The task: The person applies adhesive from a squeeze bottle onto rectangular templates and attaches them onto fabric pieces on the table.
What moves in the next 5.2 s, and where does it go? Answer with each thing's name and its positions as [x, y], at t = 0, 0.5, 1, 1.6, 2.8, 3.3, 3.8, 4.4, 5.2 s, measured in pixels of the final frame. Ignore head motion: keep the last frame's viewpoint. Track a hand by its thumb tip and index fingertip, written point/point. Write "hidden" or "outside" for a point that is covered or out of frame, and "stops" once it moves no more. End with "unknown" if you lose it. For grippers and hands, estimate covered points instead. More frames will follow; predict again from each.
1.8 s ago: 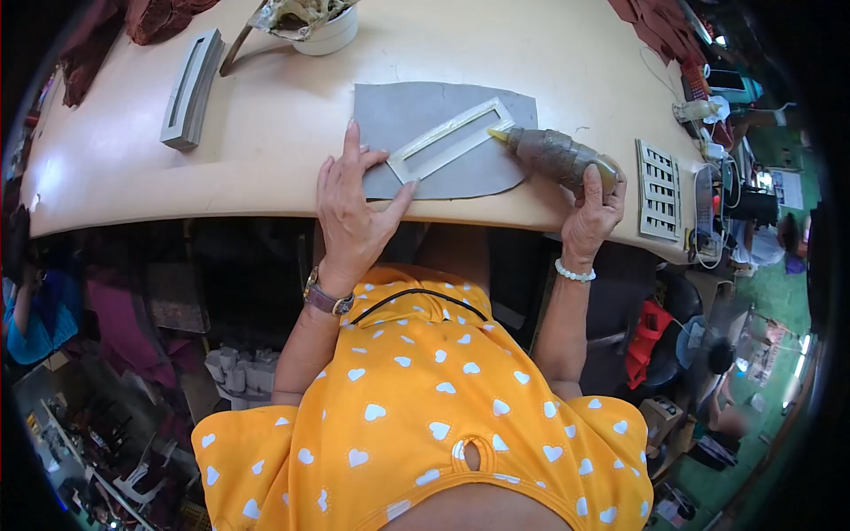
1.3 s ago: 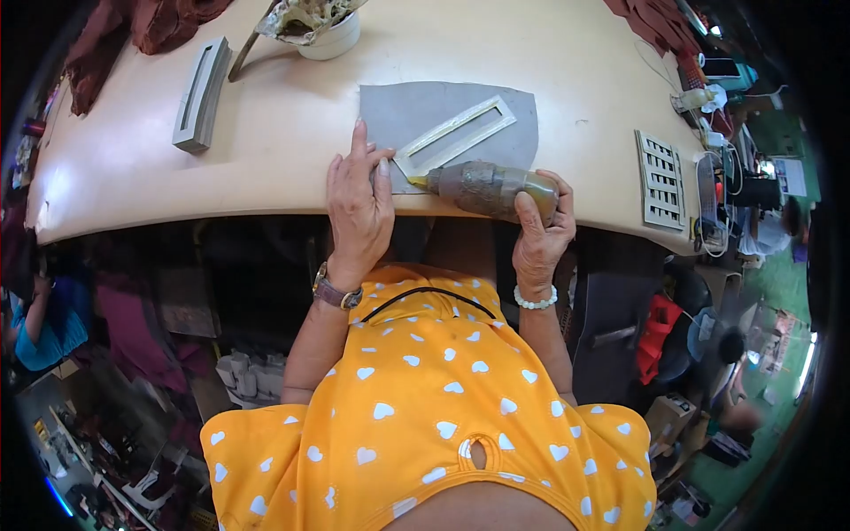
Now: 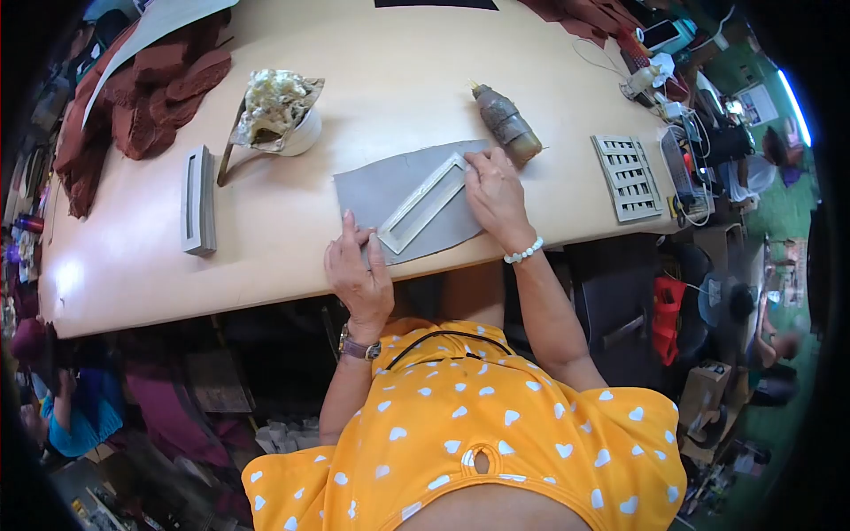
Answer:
glue squeeze bottle: [506, 123] [506, 123] [506, 123] [506, 123] [534, 124] [521, 168] [520, 163] [514, 166] [446, 233]
gray slotted rectangular template: [425, 203] [423, 199] [502, 158] [634, 175] hidden hidden hidden hidden hidden
right hand: [472, 168]/[469, 159] [473, 160]/[470, 156] [563, 154]/[555, 132] [653, 214]/[657, 207] [544, 150]/[561, 131] [542, 169]/[552, 161] [537, 163]/[547, 155] [527, 169]/[543, 156] [468, 240]/[482, 213]

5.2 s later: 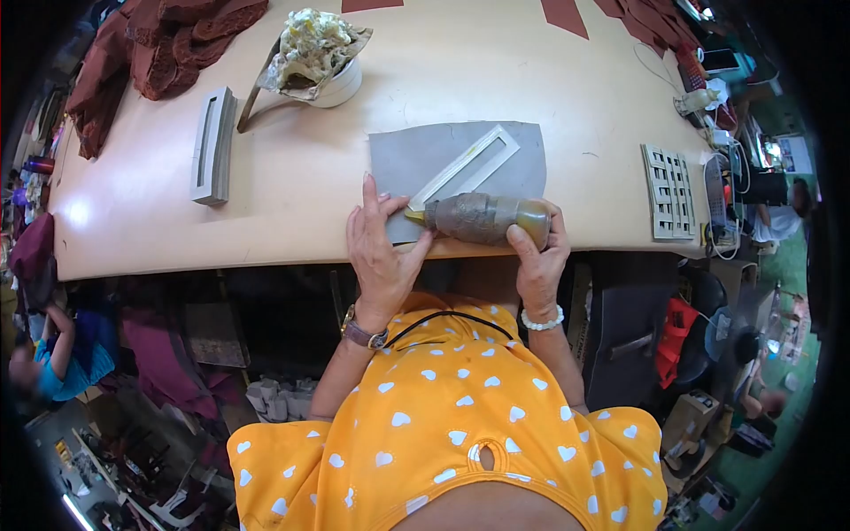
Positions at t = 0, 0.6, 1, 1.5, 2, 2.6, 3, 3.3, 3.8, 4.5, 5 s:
glue squeeze bottle: [485, 218] [577, 172] [548, 193] [513, 226] [529, 216] [582, 145] [569, 142] stops
gray slotted rectangular template: [464, 169] [464, 169] [464, 169] [464, 169] [464, 169] [464, 169] [463, 180] [469, 176] [527, 137] [656, 193] [653, 193]
left hand: [429, 231]/[371, 176] [428, 229]/[375, 175] [426, 227]/[379, 177] [404, 225]/[380, 178] [402, 226]/[383, 181] [413, 221]/[383, 179] [419, 222]/[381, 176] [419, 221]/[381, 176] [407, 220]/[391, 187] stops
right hand: [509, 230]/[528, 203] [600, 182]/[609, 176] [572, 201]/[585, 188] [546, 232]/[556, 213] [556, 228]/[568, 213] [592, 176]/[599, 170] [522, 146]/[522, 125] [529, 132]/[530, 111] [599, 138]/[601, 114] [671, 237]/[681, 240] [672, 245]/[679, 247]

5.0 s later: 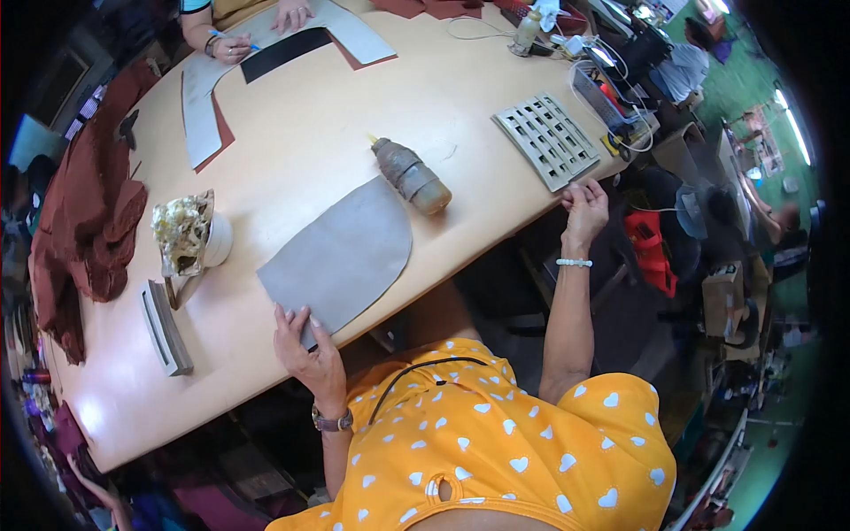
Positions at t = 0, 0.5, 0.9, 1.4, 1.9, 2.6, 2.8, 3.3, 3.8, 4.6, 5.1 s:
small stack of gray slotted templates: [162, 328] [162, 328] [154, 322] [156, 327] [134, 335] [289, 296] [296, 302] [315, 300] [311, 311] [310, 310] [349, 246]
thin gray cutout strip: hidden hidden hidden hidden hidden hidden hidden hidden hidden [264, 354] [192, 426]
left hand: [313, 324]/[280, 304] [165, 349]/[171, 353] [166, 313]/[138, 321] [164, 314]/[129, 318] [141, 325]/[115, 334] [285, 322]/[220, 286] [267, 330]/[243, 299] [272, 327]/[280, 303] [270, 335]/[236, 320] [221, 320]/[221, 321] [175, 437]/[175, 426]
right hand: [575, 183]/[585, 178] [467, 185]/[472, 172] [471, 183]/[477, 171] [468, 184]/[474, 170] [470, 184]/[475, 171] [316, 262]/[311, 242] [328, 258]/[320, 238] [335, 267]/[328, 241] [334, 278]/[328, 249] [337, 266]/[320, 263] [398, 214]/[381, 207]

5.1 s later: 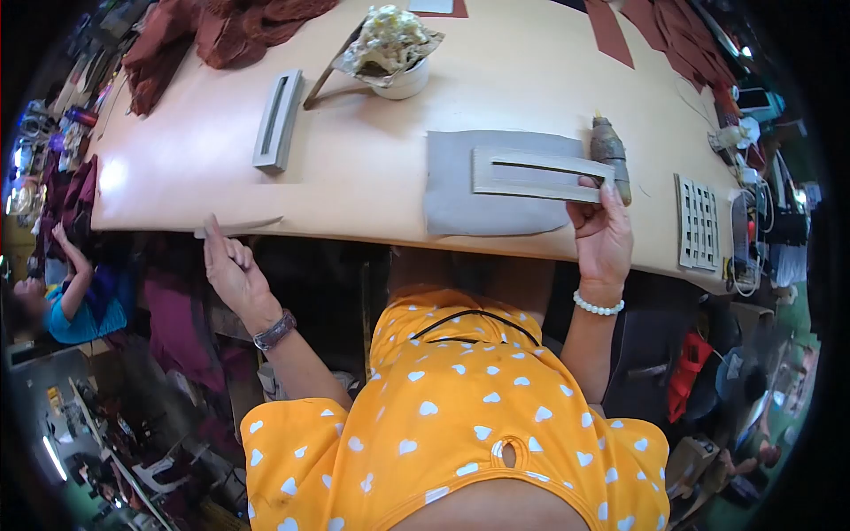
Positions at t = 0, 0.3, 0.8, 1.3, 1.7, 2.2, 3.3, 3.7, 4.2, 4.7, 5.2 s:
glue squeeze bottle: [610, 154] [610, 154] [610, 154] [610, 154] [610, 154] [610, 154] [610, 154] [610, 154] [610, 154] [610, 154] [632, 161]
small stack of gray slotted templates: [542, 175] [548, 173] [645, 177] [620, 298] [581, 271] [503, 299] [537, 295] [508, 205] [508, 175] stops
thin gray cutout strip: [242, 226] [314, 274] hidden hidden hidden hidden hidden hidden hidden hidden hidden
left hand: [214, 225]/[221, 215] [288, 275]/[289, 281] [321, 227]/[314, 220] [369, 253]/[368, 251] [540, 363]/[561, 296] [485, 313]/[481, 299] [447, 177]/[445, 149] [467, 203]/[478, 160] [461, 206]/[456, 170] [477, 214]/[464, 160] [472, 221]/[452, 165]
right hand: [609, 187]/[597, 170] [613, 189]/[603, 172] [656, 229]/[646, 203] [608, 321]/[604, 318] [601, 320]/[592, 308] [521, 325]/[531, 275] [554, 313]/[553, 320] [561, 233]/[569, 222] [563, 159]/[561, 137] [608, 160]/[641, 145] [649, 186]/[661, 174]

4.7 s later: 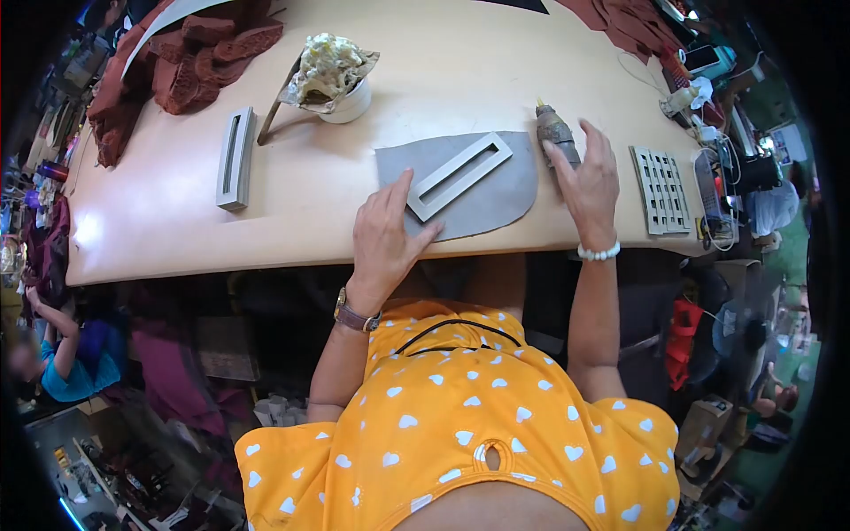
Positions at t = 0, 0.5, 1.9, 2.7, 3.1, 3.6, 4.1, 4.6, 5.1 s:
glue squeeze bottle: [556, 138] [573, 139] [550, 146] [523, 165] [474, 202] [571, 174] [560, 181] [502, 223] [568, 165]
left hand: [431, 220]/[410, 170] [429, 227]/[400, 176] [425, 225]/[393, 175] [425, 223]/[392, 176] [425, 225]/[381, 173] [425, 223]/[379, 171] [425, 224]/[382, 171] [404, 213]/[379, 172] [410, 215]/[381, 174]
right hand: [553, 144]/[585, 123] [598, 161]/[609, 147] [578, 148]/[592, 143] [550, 168]/[568, 152] [501, 206]/[525, 180] [604, 180]/[604, 173] [585, 186]/[593, 179] [525, 226]/[544, 206] [597, 189]/[589, 180]

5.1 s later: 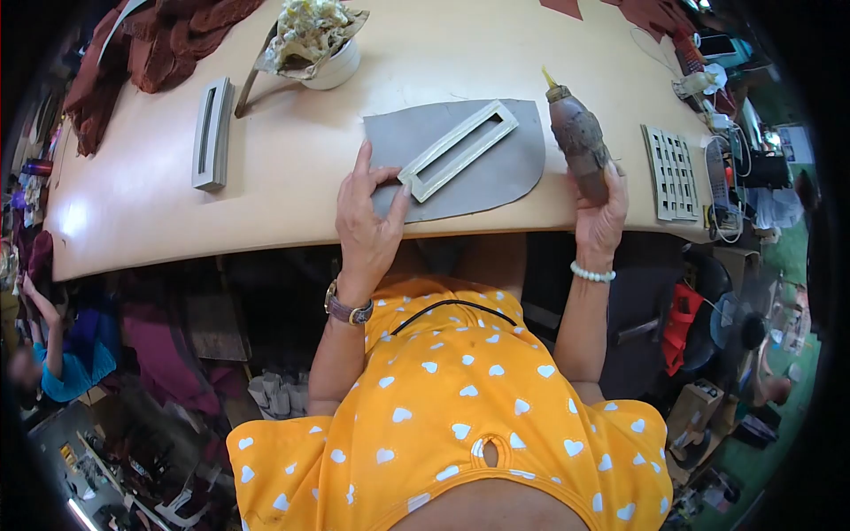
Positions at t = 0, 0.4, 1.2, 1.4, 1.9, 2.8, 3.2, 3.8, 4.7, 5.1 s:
glue squeeze bottle: [579, 141] [580, 125] [580, 125] [580, 125] [580, 125] [580, 125] [580, 125] [580, 125] [573, 131] [565, 127]
gray slotted rectangular template: [458, 150] [458, 150] [460, 145] [460, 145] [459, 143] [555, 107] [680, 143] [666, 143] hidden hidden
left hand: [402, 190]/[370, 145] [407, 191]/[372, 143] [405, 192]/[376, 146] [406, 192]/[375, 145] [404, 192]/[375, 145] [402, 190]/[380, 155] [398, 190]/[381, 156] [398, 189]/[373, 150] [418, 202]/[377, 144] [418, 202]/[378, 145]
right hand: [610, 169]/[602, 158] [534, 124]/[530, 109] [528, 110]/[521, 105] [528, 112]/[521, 104] [525, 111]/[518, 100] [626, 90]/[625, 69] [713, 141]/[713, 136] [699, 139]/[705, 134] [592, 143]/[615, 132] [581, 134]/[605, 126]

